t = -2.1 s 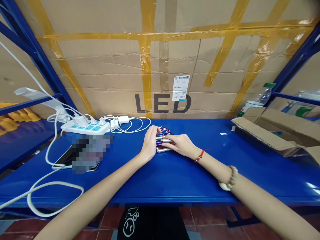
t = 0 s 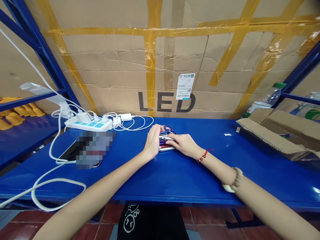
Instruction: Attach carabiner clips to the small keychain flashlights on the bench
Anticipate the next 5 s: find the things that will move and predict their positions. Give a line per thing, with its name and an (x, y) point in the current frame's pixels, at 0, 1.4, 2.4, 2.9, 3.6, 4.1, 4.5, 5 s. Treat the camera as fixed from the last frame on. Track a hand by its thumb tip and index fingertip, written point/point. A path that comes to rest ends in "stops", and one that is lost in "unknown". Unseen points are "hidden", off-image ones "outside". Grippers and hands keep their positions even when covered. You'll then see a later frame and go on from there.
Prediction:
left hand: (158, 126)/(163, 134) (159, 127)/(163, 134) (158, 126)/(163, 134) (159, 128)/(164, 134) (169, 135)/(168, 131) (173, 143)/(166, 133) (167, 140)/(164, 132) (167, 139)/(158, 131)
right hand: (166, 141)/(166, 141) (165, 143)/(168, 143) (164, 147)/(169, 146) (163, 157)/(167, 149) (163, 156)/(162, 139) (163, 152)/(165, 132) (163, 151)/(164, 132) (163, 149)/(167, 130)

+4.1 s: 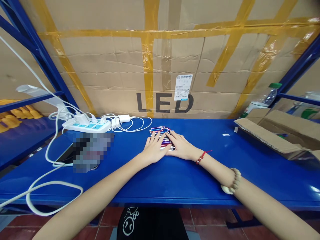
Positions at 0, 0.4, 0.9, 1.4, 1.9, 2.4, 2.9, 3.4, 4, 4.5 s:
left hand: (171, 144)/(165, 134) (165, 141)/(162, 133) (165, 140)/(156, 132) (168, 143)/(167, 131) (171, 144)/(167, 140) (169, 144)/(168, 143) (173, 148)/(171, 145) (171, 148)/(170, 145) (169, 145)/(170, 144) (165, 133)/(166, 138)
right hand: (162, 154)/(164, 133) (161, 152)/(163, 133) (162, 150)/(165, 131) (162, 150)/(162, 134) (166, 148)/(160, 133) (168, 148)/(158, 135) (170, 137)/(165, 129) (169, 136)/(164, 134) stops

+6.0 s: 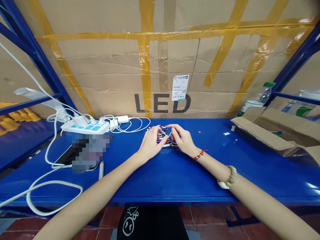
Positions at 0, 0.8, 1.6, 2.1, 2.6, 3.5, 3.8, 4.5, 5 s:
left hand: (167, 136)/(164, 135) (162, 130)/(163, 135) (168, 134)/(162, 141) (163, 131)/(165, 136) (163, 130)/(163, 136) (164, 132)/(164, 140) (161, 131)/(162, 136) (162, 132)/(163, 138) (163, 132)/(164, 140)
right hand: (171, 130)/(165, 127) (165, 134)/(162, 128) (165, 138)/(167, 138) (164, 137)/(162, 132) (166, 132)/(165, 133) (167, 135)/(164, 133) (164, 136)/(160, 130) (165, 138)/(162, 137) (166, 136)/(162, 136)

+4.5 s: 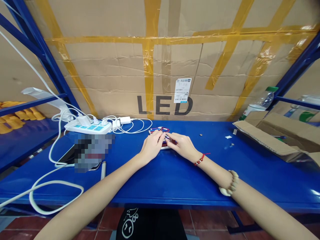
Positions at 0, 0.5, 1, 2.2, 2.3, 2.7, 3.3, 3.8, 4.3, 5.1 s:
small metal carabiner clip: hidden hidden (167, 132) (176, 126) (178, 127) (179, 134) stops
left hand: (164, 134)/(165, 140) (165, 134)/(166, 141) (169, 135)/(170, 141) (177, 152)/(176, 150) (177, 152)/(175, 150) (178, 158)/(175, 155) (177, 154)/(176, 155) (176, 154)/(175, 155) (184, 159)/(178, 159) (117, 166)/(111, 163)
right hand: (166, 140)/(164, 139) (168, 138)/(164, 138) (170, 135)/(165, 130) (178, 128)/(176, 125) (180, 128)/(179, 128) (180, 134)/(181, 136) stops

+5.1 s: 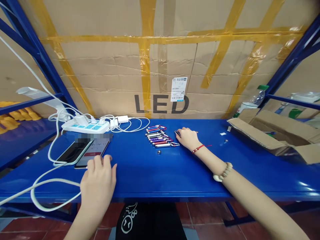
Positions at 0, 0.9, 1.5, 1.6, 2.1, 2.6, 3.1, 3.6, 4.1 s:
silver mini flashlight: hidden (166, 153) (159, 129) (159, 130) (163, 124) (154, 127) (155, 129) (150, 127) (149, 128)
left hand: (115, 163)/(110, 161) (155, 156)/(165, 149) (160, 129)/(161, 135) (160, 130)/(162, 137) (165, 123)/(165, 133) (160, 125)/(159, 131) (166, 129)/(160, 133) (159, 129)/(154, 131) (157, 131)/(153, 131)
right hand: (177, 133)/(179, 134) (177, 133)/(178, 133) (159, 153)/(159, 146) (158, 154)/(158, 148) (159, 148)/(160, 147) (165, 135)/(164, 132) (165, 135)/(161, 132) (176, 131)/(177, 130) (187, 131)/(185, 131)

